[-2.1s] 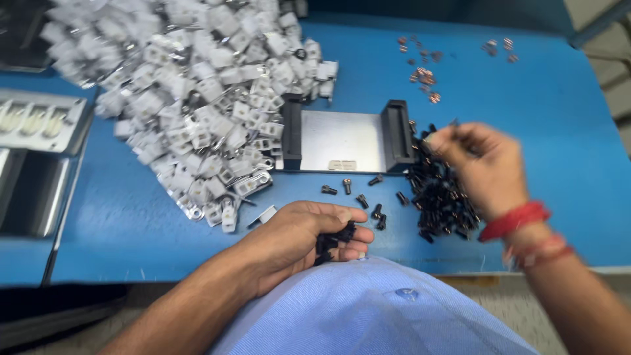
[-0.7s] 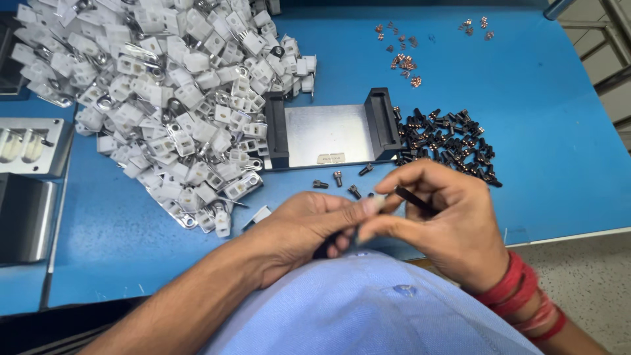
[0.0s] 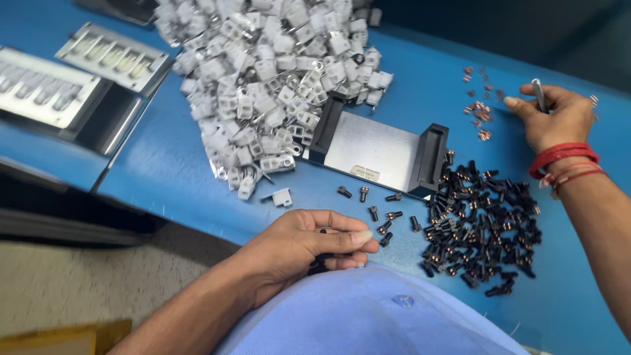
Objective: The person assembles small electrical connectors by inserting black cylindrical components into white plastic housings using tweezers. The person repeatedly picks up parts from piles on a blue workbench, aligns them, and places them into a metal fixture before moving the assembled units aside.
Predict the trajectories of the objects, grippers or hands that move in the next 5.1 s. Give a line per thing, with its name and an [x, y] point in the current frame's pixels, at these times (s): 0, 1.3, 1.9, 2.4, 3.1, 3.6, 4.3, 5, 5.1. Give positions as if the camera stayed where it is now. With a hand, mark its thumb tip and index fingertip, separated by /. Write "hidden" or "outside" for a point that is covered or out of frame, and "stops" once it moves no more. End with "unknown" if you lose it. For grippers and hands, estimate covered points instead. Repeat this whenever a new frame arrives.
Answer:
black tweezers: [540, 97] [384, 242] [534, 110] [544, 123] [405, 258] [475, 186] [531, 107] [385, 240] [394, 227]
handful of black pins: [320, 258] [317, 261] [327, 263] [340, 277] [321, 259] [312, 252] [325, 263] [317, 262] [319, 257]
left hand: [359, 235]/[364, 236] [357, 240]/[368, 251] [352, 240]/[372, 237] [372, 244]/[374, 238] [367, 241]/[373, 248] [336, 224]/[355, 231] [349, 214]/[363, 240] [359, 226]/[347, 259] [346, 223]/[351, 252]
right hand: [509, 100]/[525, 91] [343, 263]/[353, 235] [509, 107]/[518, 103] [509, 136]/[516, 129] [365, 264]/[367, 243] [443, 187]/[448, 181] [498, 115]/[505, 119] [355, 244]/[354, 231] [370, 234]/[378, 212]

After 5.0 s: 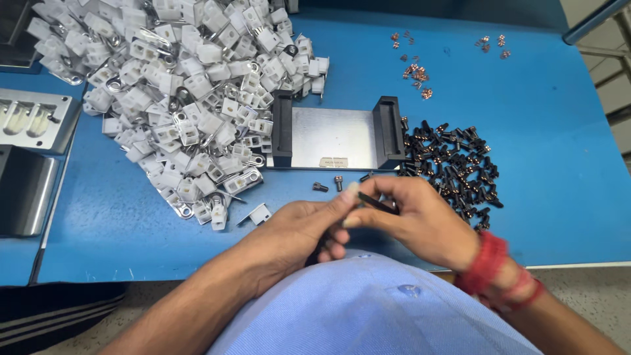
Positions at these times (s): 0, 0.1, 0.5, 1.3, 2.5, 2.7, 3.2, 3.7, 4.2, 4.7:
black tweezers: [379, 204] [382, 190] [436, 31] [401, 201] [396, 121] [388, 196] [412, 229] [380, 207] [420, 27] [410, 101]
handful of black pins: [319, 248] [320, 242] [315, 249] [323, 248] [302, 269] [311, 259] [305, 262] [311, 266] [302, 249] [294, 232]
left hand: [350, 199]/[347, 235] [336, 200]/[348, 227] [338, 205]/[345, 217] [361, 205]/[358, 228] [318, 223]/[332, 217] [336, 214]/[348, 218] [359, 242]/[358, 252] [345, 219]/[351, 242] [307, 254]/[315, 244] [304, 190]/[324, 206]
right hand: [351, 217]/[346, 205] [361, 204]/[363, 181] [411, 49]/[422, 43] [367, 223]/[372, 201] [376, 139]/[367, 126] [359, 222]/[347, 201] [373, 248]/[370, 215] [357, 238]/[362, 216] [401, 38]/[405, 34] [376, 117]/[382, 115]

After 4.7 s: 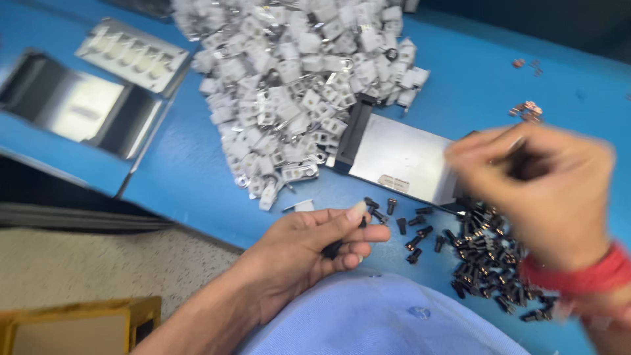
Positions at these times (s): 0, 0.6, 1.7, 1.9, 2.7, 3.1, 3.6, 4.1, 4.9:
black tweezers: [515, 158] [419, 217] [570, 73] [596, 92] [454, 287] [465, 290] [473, 278] [439, 244] [387, 266]
metal fixture plate with five slots: [132, 54] [132, 54] [132, 54] [132, 54] [132, 54] [132, 54] [132, 54] [136, 52] [174, 16]
left hand: [359, 211]/[372, 233] [372, 188]/[378, 222] [375, 255]/[391, 248] [391, 262]/[395, 256] [385, 259]/[389, 262] [409, 296]/[403, 269] [299, 222]/[291, 213] [122, 76]/[147, 39] [147, 67]/outside
right hand: [465, 162]/[472, 161] [388, 214]/[400, 182] [526, 84]/[549, 88] [556, 95]/[558, 98] [411, 290]/[419, 254] [425, 315]/[412, 274] [437, 273]/[429, 241] [411, 240]/[409, 219] [361, 254]/[362, 238]

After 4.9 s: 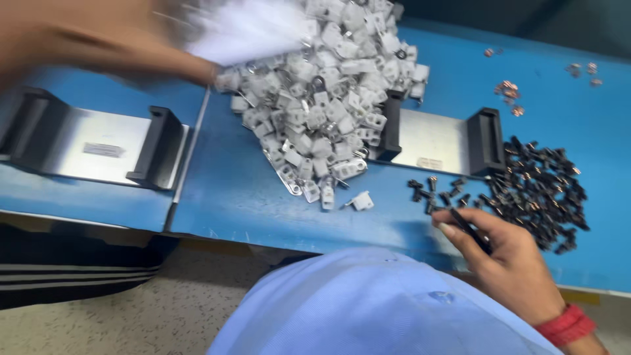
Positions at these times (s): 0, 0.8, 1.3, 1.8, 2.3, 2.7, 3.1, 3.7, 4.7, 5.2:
black tweezers: [471, 232] [523, 217] [517, 215] [385, 314] outside outside outside outside outside outside
metal fixture plate with five slots: [237, 32] [479, 135] stops
white plastic connector housing: [361, 201] [372, 209] [380, 214] [337, 296] outside outside outside outside outside outside
left hand: [207, 86]/outside [428, 192]/[425, 152] [421, 241]/[403, 216] outside/[329, 341] outside outside outside outside outside outside
right hand: [444, 227]/[435, 215] [507, 229]/[513, 209] [499, 241]/[509, 224] [344, 350]/[348, 326] outside outside outside outside outside outside

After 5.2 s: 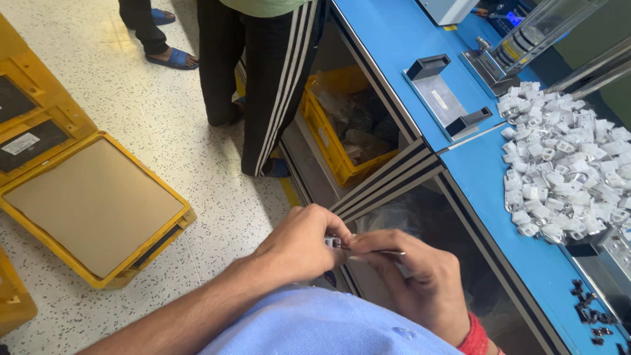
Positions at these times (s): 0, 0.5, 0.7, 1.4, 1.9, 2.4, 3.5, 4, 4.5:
black tweezers: [380, 250] [429, 225] [451, 186] [376, 201] [365, 206] [372, 213] outside [630, 265] [574, 315]
white plastic connector housing: [334, 242] [326, 219] [327, 183] [323, 198] [317, 218] [326, 226] outside [618, 252] [611, 261]
left hand: [344, 258]/[349, 250] [349, 235]/[353, 228] [342, 198]/[350, 186] [341, 211]/[341, 196] [334, 234]/[330, 222] [347, 240]/[341, 229] [538, 330]/[524, 289] [570, 290]/[569, 277] [551, 264]/[563, 252]
right hand: [364, 259]/[359, 244] [404, 236]/[402, 220] [440, 194]/[446, 181] [362, 205]/[359, 192] [349, 219]/[349, 202] [362, 224]/[362, 208] [618, 303]/outside [603, 251]/[627, 244] [547, 296]/[559, 309]

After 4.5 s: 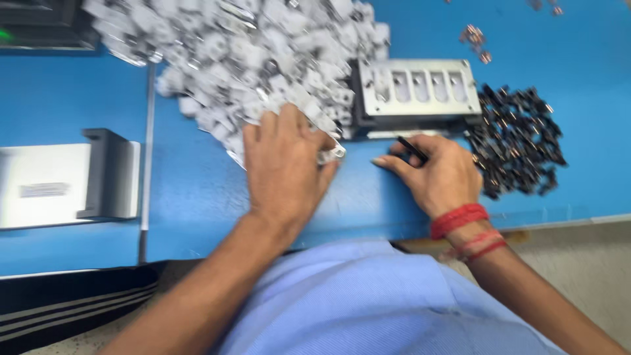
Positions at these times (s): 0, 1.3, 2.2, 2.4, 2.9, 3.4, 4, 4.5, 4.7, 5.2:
black tweezers: [414, 150] [460, 133] [503, 112] [437, 125] [432, 76] [415, 77] [398, 66] [387, 68] [393, 64] [392, 91]
white plastic connector housing: [330, 153] [396, 147] [345, 164] [421, 143] [431, 96] [392, 81] [379, 91] [366, 83] [370, 79] [367, 87]
white plastic connector housing: hidden hidden hidden hidden hidden [275, 141] [307, 162] [303, 220] [301, 225] [292, 220]
left hand: [342, 166]/[334, 143] [391, 139]/[396, 123] [365, 184]/[354, 143] [431, 205]/[387, 128] [291, 148]/[271, 140] [286, 150]/[273, 131] [287, 155]/[304, 140] [310, 202]/[308, 183] [313, 218]/[297, 195] [317, 229]/[303, 205]
right hand: [381, 165]/[402, 154] [422, 169]/[426, 144] [460, 145]/[442, 123] [417, 163]/[407, 132] [399, 106]/[421, 78] [383, 104]/[408, 69] [372, 87]/[393, 65] [365, 97]/[384, 69] [370, 93]/[390, 63] [365, 116]/[371, 90]

